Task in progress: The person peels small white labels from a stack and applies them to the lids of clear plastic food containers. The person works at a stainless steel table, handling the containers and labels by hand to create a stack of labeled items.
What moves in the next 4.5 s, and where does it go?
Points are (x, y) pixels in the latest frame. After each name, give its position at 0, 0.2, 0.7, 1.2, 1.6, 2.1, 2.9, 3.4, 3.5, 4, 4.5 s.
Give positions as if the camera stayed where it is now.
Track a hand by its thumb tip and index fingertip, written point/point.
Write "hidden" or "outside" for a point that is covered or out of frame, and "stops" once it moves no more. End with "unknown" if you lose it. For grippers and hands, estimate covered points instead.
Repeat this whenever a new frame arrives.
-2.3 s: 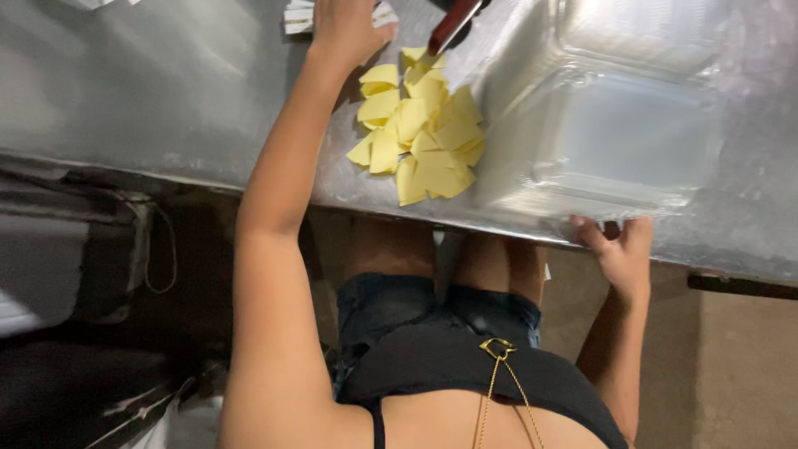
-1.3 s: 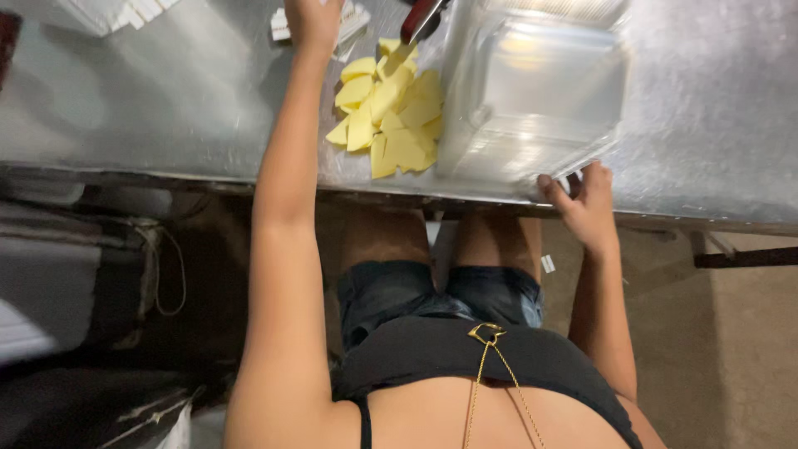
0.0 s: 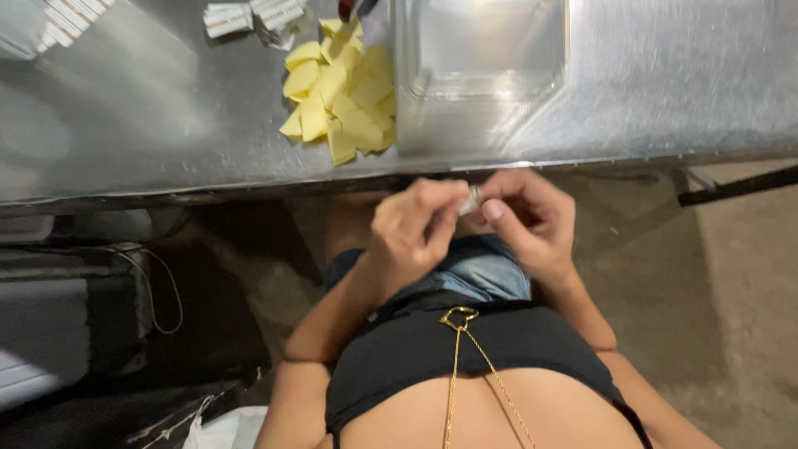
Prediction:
clear plastic clamshell container: (489, 25) (489, 25) (489, 25) (489, 25) (489, 25) (489, 25) (489, 25) (489, 25) (489, 25) (489, 25) outside
white printed label: (470, 201) (477, 189) (486, 193) (476, 185) (465, 189) (479, 223) (537, 46) outside outside outside outside
left hand: (464, 201)/(460, 190) (471, 189)/(465, 175) (468, 201)/(475, 190) (468, 181)/(463, 168) (468, 176)/(469, 173) (459, 193)/(471, 174) (494, 58)/(469, 52) outside outside (500, 0)/outside (508, 74)/outside
right hand: (487, 205)/(488, 203) (490, 192)/(491, 186) (491, 192)/(493, 189) (494, 187)/(493, 180) (488, 188)/(484, 182) (504, 207)/(512, 201) (559, 48)/(571, 69) outside/(541, 20) outside/(541, 20) (508, 1)/(551, 29) (605, 36)/(612, 37)

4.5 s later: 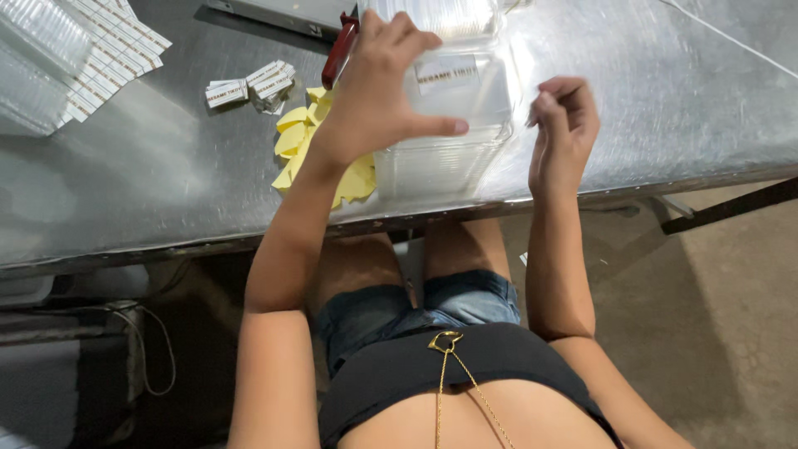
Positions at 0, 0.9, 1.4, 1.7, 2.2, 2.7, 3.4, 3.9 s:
clear plastic clamshell container: (439, 52) (118, 197) (64, 215) stops
white printed label: (446, 75) (211, 182) (96, 234) stops
white printed label: hidden hidden hidden hidden (367, 137) (425, 211) (434, 215) (434, 214)
yellow label backing paper: hidden (193, 219) (223, 202) (248, 188) (309, 153) (380, 234) (391, 239) hidden
left hand: (464, 133)/(434, 45) (102, 218)/(128, 207) (262, 86)/(253, 85) (273, 65)/(259, 56) (347, 123)/(348, 120) (425, 203)/(417, 198) (435, 207)/(426, 205) (431, 206)/(421, 204)
right hand: (541, 97)/(547, 97) (531, 131)/(531, 131) (523, 134)/(525, 142) (526, 143)/(524, 146) (522, 177)/(520, 171) (455, 206)/(460, 204) (463, 206)/(467, 204) (462, 209)/(463, 205)

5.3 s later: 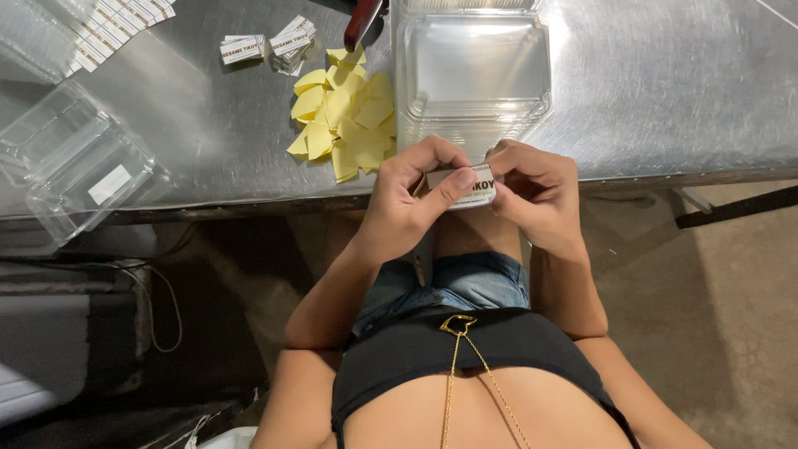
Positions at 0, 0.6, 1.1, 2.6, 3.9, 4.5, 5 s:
clear plastic clamshell container: (474, 27) (474, 27) (474, 27) (474, 27) (493, 7) stops
white printed label: (464, 187) (475, 196) (439, 197) (497, 80) (481, 48) stops
yellow label backing paper: hidden (432, 195) (406, 193) hidden hidden hidden hidden
yellow label backing paper: hidden (482, 231) (401, 158) hidden hidden hidden hidden
left hand: (470, 177)/(468, 174) (476, 208)/(475, 196) (411, 155)/(394, 118) (477, 76)/(458, 84) (501, 112)/(468, 14) (506, 110)/(471, 12) (508, 110)/(472, 14)
right hand: (486, 189)/(484, 184) (493, 205)/(501, 195) (469, 217)/(476, 208) (512, 72)/(532, 91) (573, 110)/(558, 110) (575, 111)/(564, 96) (579, 108)/(565, 96)

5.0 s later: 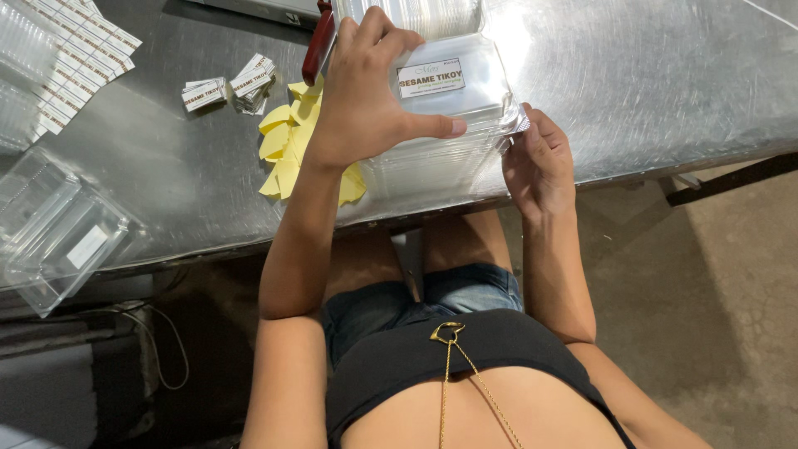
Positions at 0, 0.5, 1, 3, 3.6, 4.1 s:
clear plastic clamshell container: (59, 227) (59, 227) (59, 227) (59, 227) (28, 220) (58, 234)
clear plastic clamshell container: (431, 41) (433, 40) (433, 41) outside outside outside
white printed label: (430, 77) (430, 78) (432, 79) hidden hidden (125, 178)
yellow label backing paper: hidden hidden hidden (47, 158) (40, 249) (4, 314)
left hand: (460, 137)/(413, 47) (460, 135)/(413, 46) (460, 137)/(414, 48) outside (29, 208)/(12, 221) (10, 218)/outside
right hand: (530, 127)/(516, 116) (526, 131)/(519, 120) (530, 130)/(517, 121) (539, 113)/(545, 128) (551, 113)/(554, 130) (556, 114)/(555, 133)

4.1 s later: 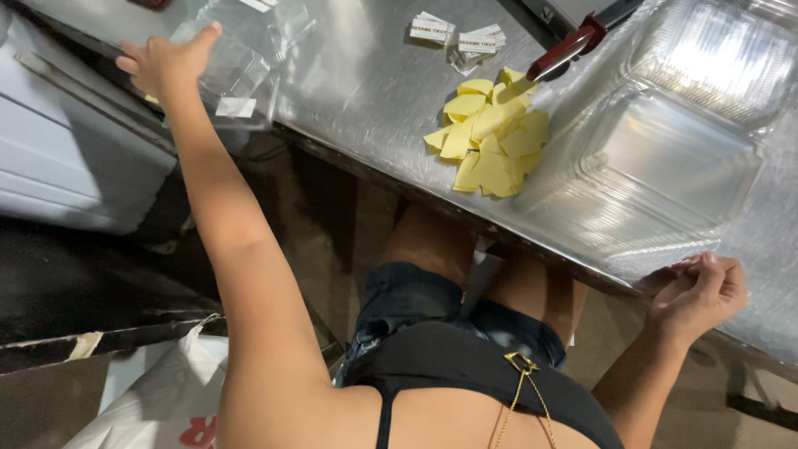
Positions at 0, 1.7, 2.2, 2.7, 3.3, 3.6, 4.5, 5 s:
clear plastic clamshell container: (231, 69) (231, 69) (313, 49) (315, 47) (316, 46) (316, 46) (303, 27) (315, 52)
clear plastic clamshell container: (268, 19) hidden (376, 47) (376, 47) (376, 47) (376, 47) (376, 47) (336, 58)
white printed label: (236, 107) (236, 107) (296, 73) (293, 72) (290, 69) (290, 69) (279, 42) (297, 76)
yellow label backing paper: (151, 99) hidden (288, 47) (363, 54) (478, 64) hidden hidden hidden
right hand: (709, 259)/(698, 274) (699, 247)/(686, 267) (696, 247)/(683, 265) (695, 245)/(684, 263) (684, 245)/(674, 261) (679, 249)/(670, 264) (671, 248)/(663, 263) (667, 244)/(661, 259)

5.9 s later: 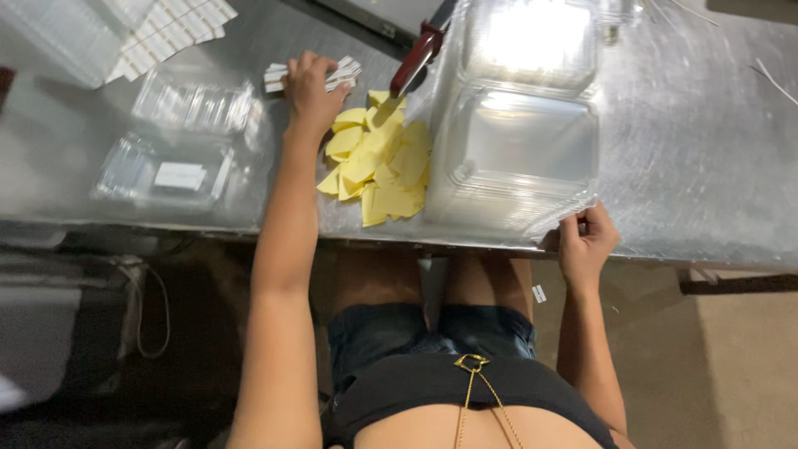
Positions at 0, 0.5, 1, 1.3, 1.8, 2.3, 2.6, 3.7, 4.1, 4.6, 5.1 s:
white printed label: hidden (461, 286) (485, 338) (490, 354) (489, 376) (493, 375) (488, 369) (469, 301) (490, 288) (501, 287) (493, 288)
left hand: (347, 87)/(335, 70) (441, 270)/(443, 262) (480, 338)/(478, 326) (485, 364)/(486, 359) (483, 383)/(488, 378) (479, 387)/(488, 382) (479, 379)/(485, 372) (483, 305)/(481, 292) (498, 286)/(497, 277) (501, 287)/(504, 280) (504, 289)/(500, 273)
right hand: (571, 210)/(570, 222) (534, 294)/(534, 290) (503, 339)/(497, 320) (493, 351)/(499, 345) (501, 380)/(503, 373) (496, 372)/(501, 365) (496, 368)/(497, 358) (511, 320)/(508, 310) (522, 294)/(521, 285) (526, 286)/(526, 279) (523, 290)/(518, 282)

